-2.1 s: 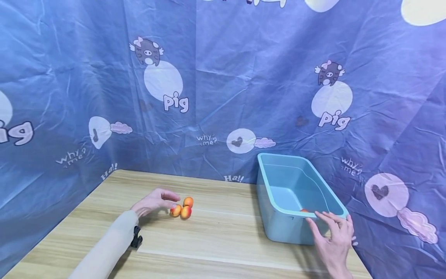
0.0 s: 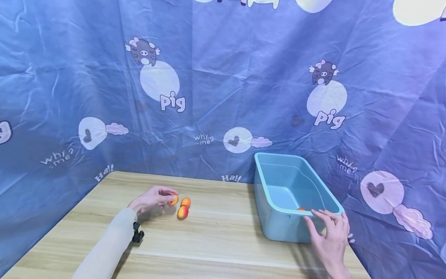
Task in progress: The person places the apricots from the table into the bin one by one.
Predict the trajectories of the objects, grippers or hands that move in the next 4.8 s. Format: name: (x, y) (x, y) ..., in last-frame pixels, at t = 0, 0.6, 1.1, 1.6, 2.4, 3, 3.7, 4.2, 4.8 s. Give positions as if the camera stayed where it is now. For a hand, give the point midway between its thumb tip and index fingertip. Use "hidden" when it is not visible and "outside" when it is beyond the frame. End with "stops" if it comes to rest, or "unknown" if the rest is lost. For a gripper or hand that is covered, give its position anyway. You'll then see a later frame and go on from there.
orange-red apricot: (173, 199) (184, 191) (197, 189) (210, 187) (225, 183) (240, 179) (264, 181) (273, 184) (283, 185)
left hand: (178, 199) (189, 193) (204, 191) (217, 190) (232, 186) (247, 181) (272, 184) (281, 187) (292, 187)

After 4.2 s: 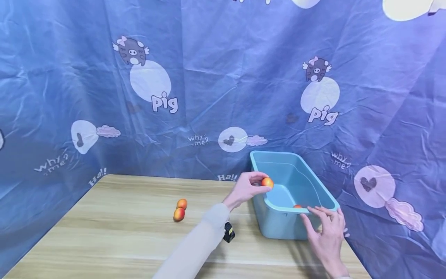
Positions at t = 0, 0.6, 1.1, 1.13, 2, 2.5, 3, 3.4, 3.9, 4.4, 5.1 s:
orange-red apricot: (268, 183) (278, 184) (282, 184) (282, 184) (278, 186) stops
left hand: (276, 185) (287, 185) (291, 185) (291, 185) (285, 184) (259, 184) (235, 190) (217, 192) (196, 192) (185, 202) (184, 216)

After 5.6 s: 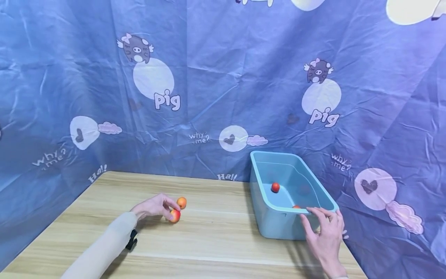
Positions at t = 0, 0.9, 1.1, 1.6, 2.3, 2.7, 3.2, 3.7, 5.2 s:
red and yellow apricot: (175, 215) (176, 216) (176, 214) (179, 200) (184, 194) (190, 191) (194, 189) (208, 185) (240, 173)
left hand: (180, 218) (180, 221) (181, 218) (182, 205) (188, 199) (194, 195) (199, 192) (213, 187) (247, 175)

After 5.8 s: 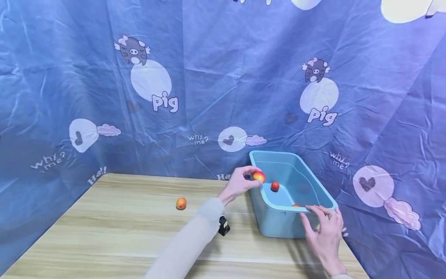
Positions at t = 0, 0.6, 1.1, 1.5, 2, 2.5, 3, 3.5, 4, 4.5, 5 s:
red and yellow apricot: (259, 177) (271, 181) (274, 182) (275, 182) hidden hidden hidden hidden hidden hidden hidden
left hand: (268, 179) (279, 182) (283, 185) (282, 184) (278, 179) (265, 179) (246, 182) (227, 188) (212, 191) (194, 190) (183, 189)

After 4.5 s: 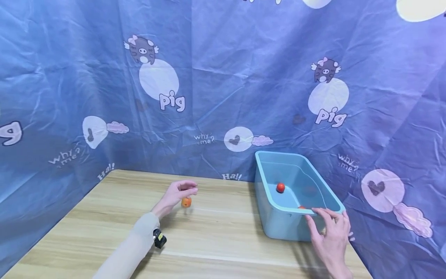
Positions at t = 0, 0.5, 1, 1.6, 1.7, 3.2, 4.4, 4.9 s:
orange apricot: (186, 201) (186, 201) (186, 201) (186, 201) (186, 201) (189, 196) (202, 185) (216, 183)
left hand: (200, 189) (189, 188) (186, 190) (189, 198) (190, 199) (195, 198) (207, 187) (222, 185)

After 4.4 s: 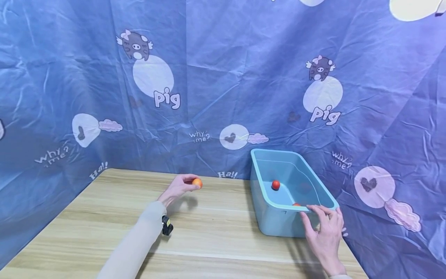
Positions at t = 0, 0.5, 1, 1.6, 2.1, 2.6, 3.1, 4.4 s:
orange apricot: (197, 183) (211, 181) (223, 178) (229, 178) (238, 177) (252, 177) (270, 177) hidden
left hand: (203, 185) (218, 183) (231, 180) (236, 179) (246, 178) (260, 177) (277, 178) (282, 185)

